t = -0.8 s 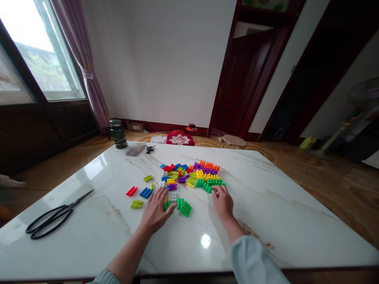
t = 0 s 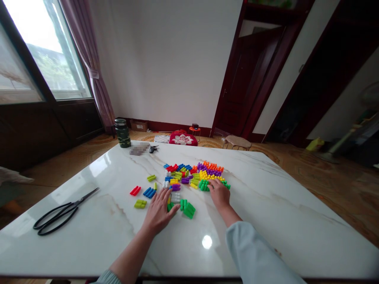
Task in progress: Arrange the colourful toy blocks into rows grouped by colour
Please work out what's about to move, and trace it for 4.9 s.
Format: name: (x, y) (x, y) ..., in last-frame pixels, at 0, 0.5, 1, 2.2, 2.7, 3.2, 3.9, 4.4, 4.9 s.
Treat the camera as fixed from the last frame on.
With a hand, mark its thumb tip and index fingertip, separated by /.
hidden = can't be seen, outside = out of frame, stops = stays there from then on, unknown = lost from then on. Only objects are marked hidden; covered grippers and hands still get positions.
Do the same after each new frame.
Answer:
green toy block: (227, 186) (220, 189) (215, 187) stops
green three-peg toy block: (189, 211) (189, 211) (189, 211) (196, 207) (231, 192) (226, 190) (224, 187) stops
right hand: (210, 185)/(208, 182) (222, 192)/(223, 187) (217, 190)/(218, 185) (196, 210)/(196, 202) (234, 195)/(230, 192) (229, 194)/(231, 190) (226, 192)/(231, 187) (173, 213)/(174, 195) (172, 218)/(175, 196)

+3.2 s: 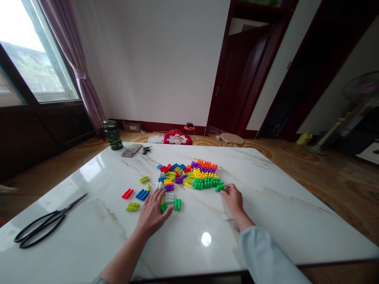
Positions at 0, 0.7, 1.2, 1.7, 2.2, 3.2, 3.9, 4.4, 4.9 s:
orange toy block: (188, 167) (188, 167) (188, 167) (188, 167) (188, 167) (188, 167) (185, 171) (181, 178) (181, 178)
right hand: (223, 191)/(225, 187) (220, 190)/(225, 184) (167, 214)/(168, 196) (166, 219)/(168, 197) (180, 224)/(181, 201) (181, 226)/(180, 204) (181, 225)/(180, 204) (181, 223)/(180, 203) (180, 220)/(180, 203)

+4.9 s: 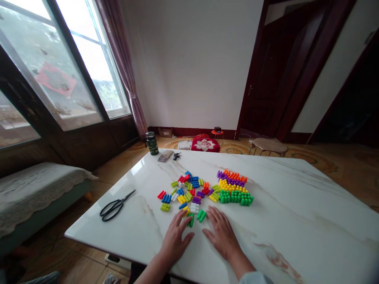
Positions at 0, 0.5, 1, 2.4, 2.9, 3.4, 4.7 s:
purple toy block: hidden hidden (204, 182) (220, 176) stops
left hand: (190, 231)/(193, 217) (200, 196)/(204, 195) (201, 184)/(203, 182) (215, 179)/(219, 176) (214, 180)/(219, 177) (195, 204)/(199, 200) (195, 215)/(190, 198)
right hand: (205, 229)/(205, 212) (206, 232)/(206, 212) (206, 233)/(205, 213) (204, 233)/(205, 214) (206, 233)/(205, 213) (206, 229)/(205, 212) (204, 185)/(206, 184)

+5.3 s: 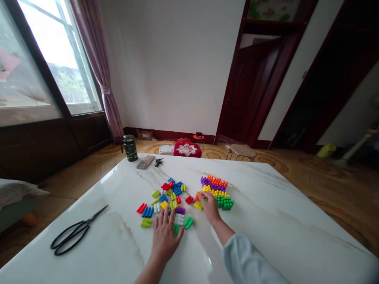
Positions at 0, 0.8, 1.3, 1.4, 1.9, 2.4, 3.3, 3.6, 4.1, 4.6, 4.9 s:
orange toy block: (199, 196) (214, 174) (213, 177) stops
red three-peg toy block: (167, 186) (167, 186) (167, 186) (167, 186) (167, 186) (167, 186) (165, 190) (182, 208) (186, 218) (196, 238) (196, 238)
left hand: (179, 225)/(175, 208) (179, 226)/(176, 209) (179, 226)/(176, 209) (179, 227)/(176, 209) (179, 227)/(176, 208) (181, 227)/(176, 207) (182, 228)/(176, 207) (182, 227)/(176, 207) (169, 224)/(173, 210) stops
right hand: (200, 193)/(199, 195) (216, 174)/(216, 173) (213, 174)/(216, 175) (212, 173)/(216, 175) (214, 175)/(213, 177) (211, 170)/(211, 172) (167, 192)/(165, 192) (187, 211)/(187, 206) (186, 228)/(181, 216) (180, 216)/(177, 215) (187, 212)/(184, 208)

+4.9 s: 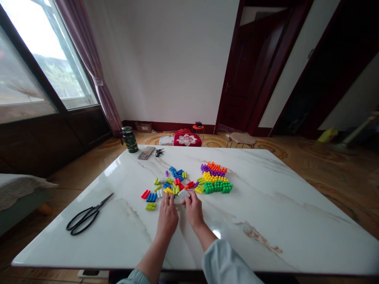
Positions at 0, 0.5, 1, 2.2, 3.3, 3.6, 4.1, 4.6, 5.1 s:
white toy block: (181, 198) (185, 202) (217, 216) (202, 208) (202, 208) (202, 208) (203, 207) (203, 206) (197, 204)
lime green toy block: hidden (175, 190) (175, 190) (175, 190) (177, 185) (179, 190) (204, 207) (220, 205) (217, 205)
left hand: (172, 206)/(174, 194) (172, 207)/(174, 195) (186, 228)/(191, 213) (182, 217)/(186, 207) (176, 192)/(181, 182) (182, 187)/(184, 185) (201, 206)/(203, 205) (205, 223)/(210, 224) (201, 205)/(199, 197)
right hand: (188, 196)/(185, 193) (187, 201)/(187, 198) (221, 215)/(220, 211) (205, 211)/(208, 206) (204, 211)/(207, 209) (205, 210)/(207, 207) (206, 211)/(205, 203) (220, 206)/(220, 204) (220, 206)/(219, 201)

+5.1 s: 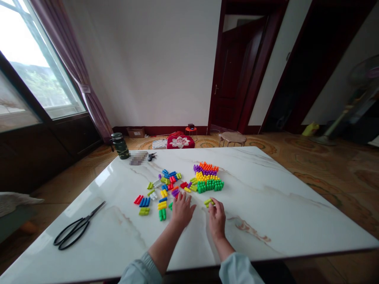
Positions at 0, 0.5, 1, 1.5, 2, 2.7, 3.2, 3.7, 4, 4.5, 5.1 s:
lime green toy block: (209, 203) (206, 203) (203, 193) stops
lime green toy block: (194, 188) (194, 188) (194, 188) (194, 188) (194, 188) (189, 179) (187, 205) (206, 200) (215, 194) (210, 192) (210, 192)
left hand: (195, 205)/(192, 197) (192, 223)/(194, 210) (192, 223)/(193, 210) (192, 224)/(194, 210) (188, 186)/(189, 181) (189, 184)/(190, 176) (187, 208)/(187, 203) (183, 216)/(188, 214) stops
right hand: (212, 204)/(211, 199) (205, 201)/(208, 199) (203, 194)/(206, 191) (201, 202)/(202, 202) (197, 209)/(194, 210) (197, 210)/(194, 209) (190, 210)/(188, 208) (210, 204)/(208, 198) (219, 197)/(216, 192) (214, 193)/(212, 188) (194, 209)/(193, 210)

